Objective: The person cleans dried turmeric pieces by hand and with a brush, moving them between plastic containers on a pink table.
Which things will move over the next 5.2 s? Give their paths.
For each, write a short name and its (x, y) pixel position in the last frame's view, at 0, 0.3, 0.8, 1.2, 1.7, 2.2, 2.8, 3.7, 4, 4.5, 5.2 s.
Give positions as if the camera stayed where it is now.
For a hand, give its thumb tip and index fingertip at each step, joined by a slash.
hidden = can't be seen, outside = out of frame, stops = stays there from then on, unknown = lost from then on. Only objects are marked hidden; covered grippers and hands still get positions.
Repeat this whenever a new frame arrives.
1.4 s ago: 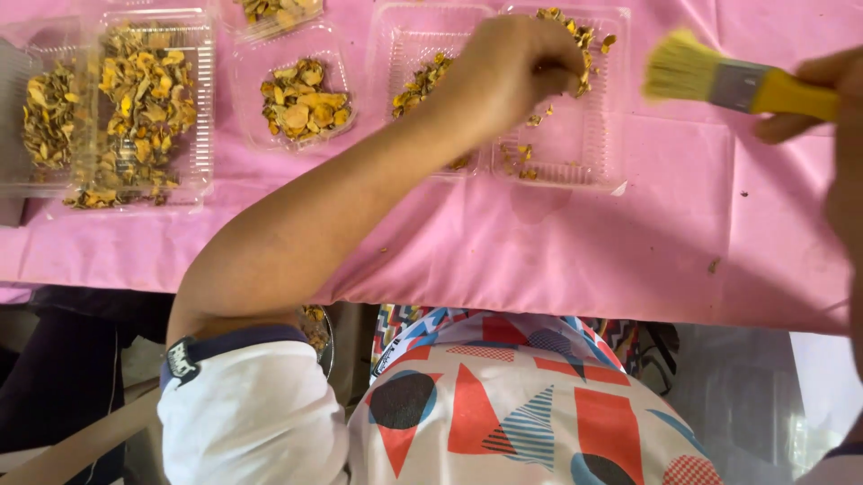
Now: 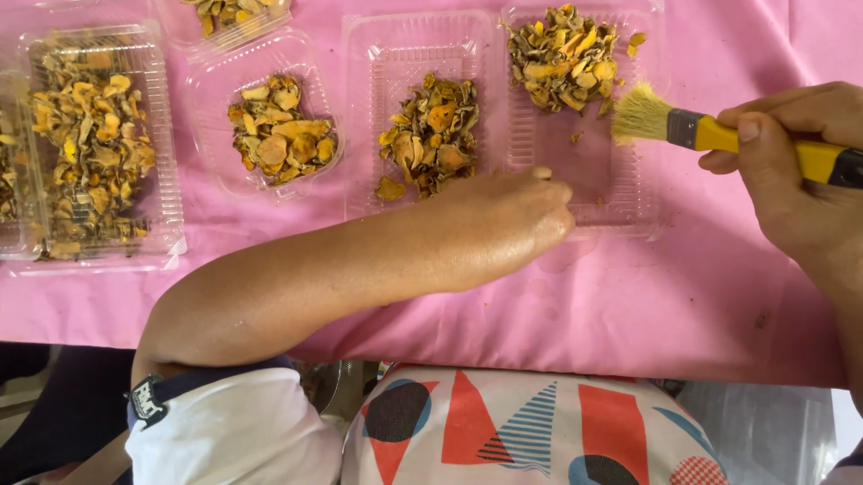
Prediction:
yellow paintbrush with black handle tip: (748, 140) (761, 144) (785, 126) (780, 87) (681, 159) (664, 126) (713, 91) (622, 124) (704, 154) (715, 141) (616, 211)
open rectangular clear clamshell container with turmeric: (502, 124) (502, 124) (502, 124) (502, 124) (502, 124) (502, 124) (502, 124) (502, 124) (502, 124) (503, 156) (511, 156)
left hand: (526, 229)/(515, 252) (536, 229)/(518, 236) (548, 150)/(570, 167) (585, 20)/(585, 9) (486, 207)/(517, 191) (465, 246)/(502, 232) (471, 249)/(516, 231) (475, 248)/(516, 235) (482, 258)/(514, 244) (488, 344)/(539, 303) (393, 116)/(433, 69)
right hand: (753, 115)/(737, 117) (746, 113)/(735, 124) outside/(810, 101) outside/(794, 60) (637, 146)/(636, 139) (633, 85)/(611, 112) (685, 34)/(673, 68) (578, 88)/(583, 112) (653, 149)/(653, 135) (701, 189)/(683, 154) (592, 238)/(593, 192)

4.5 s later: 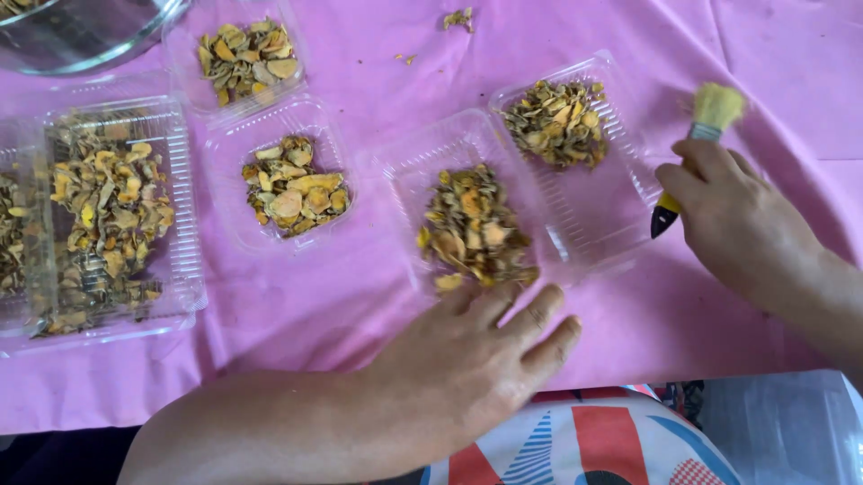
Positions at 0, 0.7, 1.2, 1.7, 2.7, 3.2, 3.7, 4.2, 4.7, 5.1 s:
yellow paintbrush with black handle tip: (693, 162) (621, 229) (832, 98) (801, 139) (633, 129) (625, 87) (733, 81) (712, 169) stops
open rectangular clear clamshell container with turmeric: (519, 186) (516, 190) (592, 163) (639, 178) (633, 137) stops
left hand: (532, 364)/(575, 316) (405, 162)/(440, 119) (462, 223)/(470, 228) (464, 220)/(502, 191) (504, 238)/(513, 244) (505, 239)/(514, 243) (504, 239)/(522, 233) (505, 251)/(534, 239) (509, 253)/(532, 242) (513, 254)/(529, 245)
right hand: (689, 204)/(667, 175) (605, 256)/(595, 215) (788, 140)/(788, 142) (767, 183)/(761, 158) (595, 134)/(588, 117) (583, 102)/(571, 89) (713, 79)/(695, 65) (772, 213)/(695, 197) (651, 211)/(642, 193) (654, 213)/(644, 199)

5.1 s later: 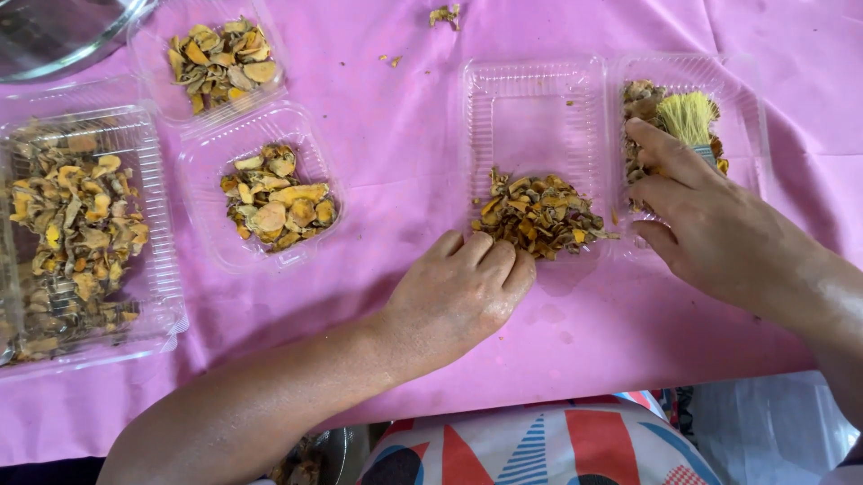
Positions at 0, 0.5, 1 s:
left hand: (502, 269)/(518, 260) (498, 271)/(514, 269) (495, 271)/(509, 278)
right hand: (644, 222)/(633, 208) (624, 226)/(619, 215) (624, 221)/(637, 211)

